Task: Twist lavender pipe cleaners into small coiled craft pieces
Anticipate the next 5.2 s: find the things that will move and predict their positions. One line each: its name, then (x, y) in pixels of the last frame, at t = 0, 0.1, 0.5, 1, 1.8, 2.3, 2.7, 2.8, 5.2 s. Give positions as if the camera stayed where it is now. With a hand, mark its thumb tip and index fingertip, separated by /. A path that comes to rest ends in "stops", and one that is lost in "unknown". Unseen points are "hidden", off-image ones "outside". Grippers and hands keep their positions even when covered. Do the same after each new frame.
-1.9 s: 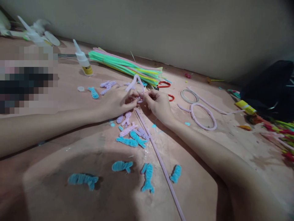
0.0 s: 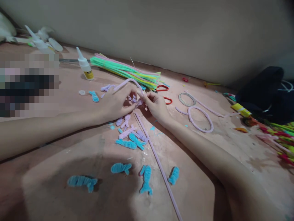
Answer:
left hand: (136, 103)/(136, 97) (136, 102)/(135, 98) (137, 101)/(135, 97) (138, 102)/(137, 99) (135, 103)/(137, 99) (136, 101)/(138, 97) (135, 100)/(138, 96) (135, 98)/(137, 94) (135, 96)/(134, 96)
right hand: (137, 92)/(142, 102) (138, 93)/(142, 100) (139, 94)/(142, 99) (139, 94)/(144, 101) (139, 93)/(142, 103) (141, 93)/(145, 101) (140, 91)/(144, 99) (138, 90)/(142, 99) (139, 89)/(142, 94)

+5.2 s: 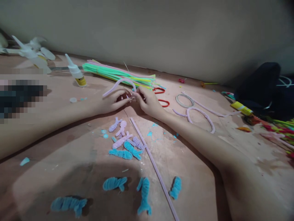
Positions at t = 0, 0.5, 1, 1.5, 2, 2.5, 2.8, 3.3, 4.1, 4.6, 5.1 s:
bent lavender pipe cleaner: (133, 87) (128, 92) (131, 83) (127, 85) (128, 85) (128, 92) (130, 94) (129, 91) (132, 90) (135, 98) (129, 97)
right hand: (133, 93)/(137, 99) (131, 97)/(135, 101) (134, 89)/(136, 96) (132, 86)/(137, 93) (131, 85)/(137, 94) (129, 90)/(135, 99) (130, 88)/(135, 96) (132, 89)/(136, 92) (135, 88)/(133, 98) (132, 93)/(135, 103) (131, 93)/(136, 102)

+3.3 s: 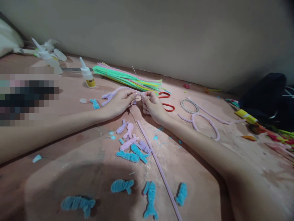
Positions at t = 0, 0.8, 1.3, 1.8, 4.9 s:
bent lavender pipe cleaner: (137, 94) (140, 93) (142, 101) (137, 101) (136, 106)
left hand: (141, 94)/(137, 102) (143, 99)/(143, 106) (142, 101)/(144, 103) (137, 89)/(139, 100) unknown
right hand: (140, 93)/(144, 96) (142, 92)/(140, 102) (139, 96)/(142, 106) (140, 97)/(143, 106) (133, 105)/(140, 114)

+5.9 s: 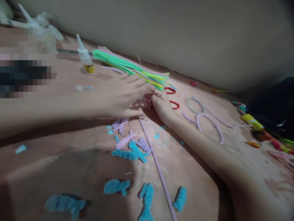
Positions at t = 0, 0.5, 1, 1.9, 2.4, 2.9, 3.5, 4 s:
bent lavender pipe cleaner: (145, 97) (141, 92) (140, 87) (142, 95) (142, 94) stops
left hand: (142, 109)/(150, 95) (149, 89)/(139, 83) (146, 86)/(137, 92) (150, 93)/(139, 101) (144, 88)/(140, 97) (145, 89)/(137, 98) (144, 90)/(133, 102) (146, 82)/(131, 96)
right hand: (142, 89)/(142, 96) (143, 87)/(145, 100) (143, 86)/(141, 98) (134, 96)/(137, 109) (136, 95)/(135, 106) (136, 93)/(139, 107) (137, 92)/(135, 102) (136, 96)/(131, 104)

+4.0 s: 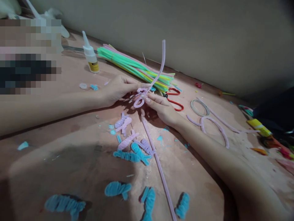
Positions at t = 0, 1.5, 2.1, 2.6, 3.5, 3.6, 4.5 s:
left hand: (152, 82)/(136, 96) (155, 94)/(146, 98) (153, 90)/(144, 99) (151, 89)/(142, 98) (148, 93)/(139, 100) (148, 91)/(140, 98) (148, 97)/(143, 102)
right hand: (141, 96)/(135, 104) (143, 95)/(142, 104) (143, 93)/(142, 104) (138, 99)/(139, 107) (138, 100)/(136, 109) (137, 100)/(138, 106) (142, 94)/(148, 103)

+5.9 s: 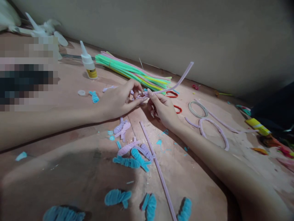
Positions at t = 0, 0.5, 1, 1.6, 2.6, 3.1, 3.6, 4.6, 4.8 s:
left hand: (144, 101)/(139, 93) (143, 96)/(139, 89) (142, 96)/(138, 90) (144, 97)/(141, 95) (145, 100)/(142, 98) (148, 105)/(146, 106) (146, 107)/(142, 93) (143, 98)/(142, 99) (145, 100)/(143, 97)
right hand: (147, 89)/(148, 105) (149, 86)/(150, 105) (145, 87)/(149, 107) (146, 89)/(143, 105) (143, 89)/(145, 104) (146, 92)/(146, 117) (145, 88)/(143, 97) (147, 89)/(149, 104) (147, 91)/(149, 102)

